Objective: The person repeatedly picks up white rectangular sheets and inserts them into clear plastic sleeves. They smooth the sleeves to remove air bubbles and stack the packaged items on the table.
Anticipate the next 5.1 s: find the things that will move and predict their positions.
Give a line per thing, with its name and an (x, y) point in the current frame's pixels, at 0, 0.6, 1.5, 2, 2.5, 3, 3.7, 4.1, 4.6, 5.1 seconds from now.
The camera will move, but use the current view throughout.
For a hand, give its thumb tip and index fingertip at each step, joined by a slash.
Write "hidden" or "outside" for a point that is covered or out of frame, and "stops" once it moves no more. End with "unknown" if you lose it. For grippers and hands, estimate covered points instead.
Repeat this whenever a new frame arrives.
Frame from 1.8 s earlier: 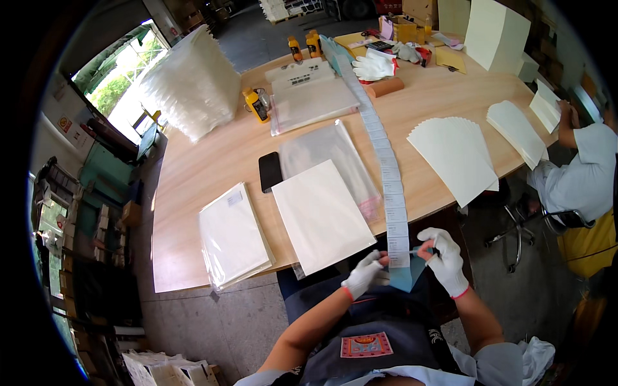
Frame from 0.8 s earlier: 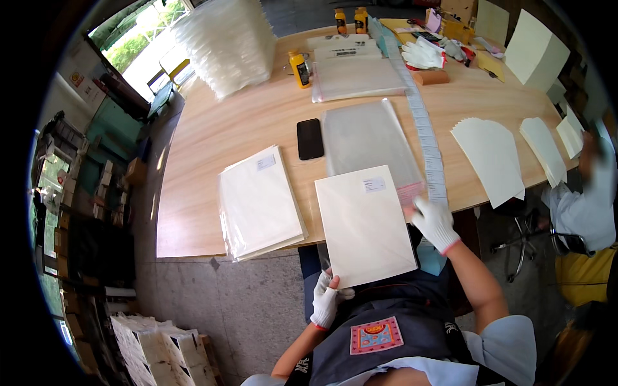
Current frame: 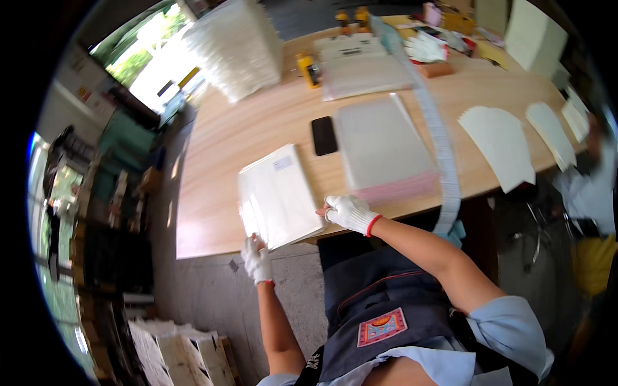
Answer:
white sheet in clear sleeve: (280, 198) (277, 182) stops
white rectangular sheet: hidden (503, 149) (466, 179) (449, 204) (433, 218) (444, 197) (408, 195) (391, 179) stops
clear plastic sleeve: (383, 147) (383, 147) (383, 147) (387, 141) (385, 143) (388, 144) (401, 198) (388, 177) (387, 177) (387, 187)
small printed label: (282, 164) (286, 146) stops
left hand: (259, 247)/(251, 238) (313, 234)/(308, 221) (365, 190)/(367, 177) (364, 186)/(369, 177) (358, 184)/(364, 175) (369, 191)/(374, 179) (393, 240)/(395, 235) (376, 236)/(379, 236) (365, 240)/(371, 243) (356, 249)/(356, 247)
right hand: (325, 213)/(333, 210) (512, 182)/(510, 187) (504, 203)/(494, 193) (480, 230)/(471, 221) (472, 238)/(460, 226) (464, 235)/(456, 228) (426, 237)/(421, 235) (407, 229)/(396, 230) (375, 242)/(378, 236) (502, 248)/(503, 245)

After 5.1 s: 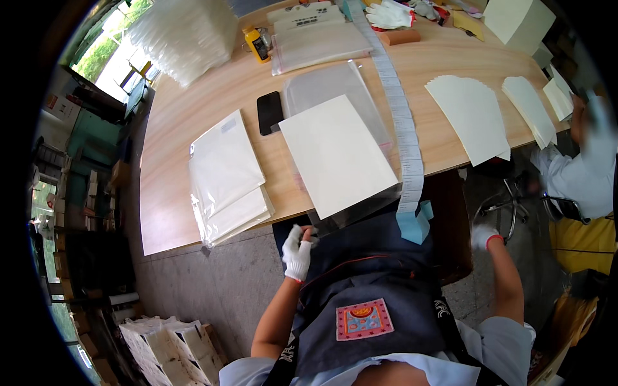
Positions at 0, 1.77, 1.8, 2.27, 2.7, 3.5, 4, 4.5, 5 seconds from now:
white rectangular sheet: (337, 155) (337, 155) (337, 155) (337, 155) (337, 155) (318, 181) (257, 173) (217, 173) (224, 176)
clear plastic sleeve: (339, 160) (339, 160) (339, 160) (339, 160) (339, 160) (318, 184) (261, 173) (218, 174) (223, 178)
long strip of labels: (401, 114) (396, 119) (396, 120) (400, 115) (393, 94) stops
small printed label: hidden (409, 212) (410, 212) (420, 210) (423, 169) (331, 138) (279, 134) (224, 132) (225, 138)
left hand: (309, 232)/(310, 230) (392, 208)/(395, 206) (394, 209)/(398, 206) (407, 203)/(410, 201) (376, 218)/(379, 218) (312, 247)/(314, 244) (260, 232)/(252, 215) (222, 222)/(209, 211) (246, 246)/(220, 229)
right hand: (473, 226)/(474, 223) (420, 213)/(424, 198) (423, 215)/(427, 202) (429, 215)/(434, 208) (414, 180)/(416, 179) (340, 126)/(344, 122) (342, 197)/(348, 201) (253, 157)/(274, 152) (233, 137)/(240, 122)

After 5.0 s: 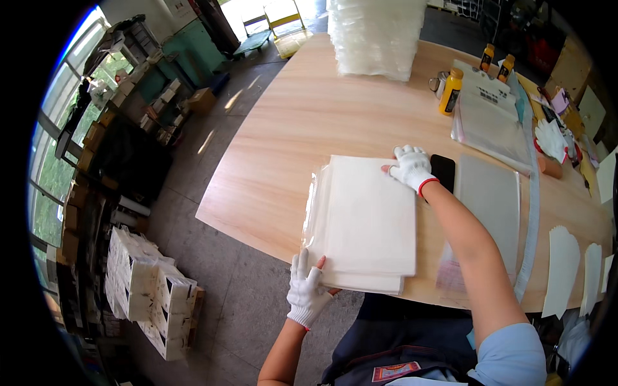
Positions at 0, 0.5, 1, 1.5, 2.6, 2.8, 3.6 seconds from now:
white rectangular sheet: (370, 215) (367, 232) (371, 228) stops
clear plastic sleeve: (366, 215) (363, 231) stops
white rectangular sheet: hidden hidden hidden (561, 278) (555, 271) (553, 269) (487, 323)
left hand: (336, 289)/(323, 259) (332, 288)/(321, 258) (335, 276)/(325, 256) (330, 276)/(318, 255) (456, 273)/(465, 255) (446, 270)/(452, 257) (444, 267)/(454, 258)
right hand: (385, 169)/(398, 158) (383, 225)/(396, 204) (427, 198)/(438, 179) (493, 218)/(505, 209) (545, 302)/(538, 307) (558, 298)/(553, 300) (513, 346)/(506, 335)

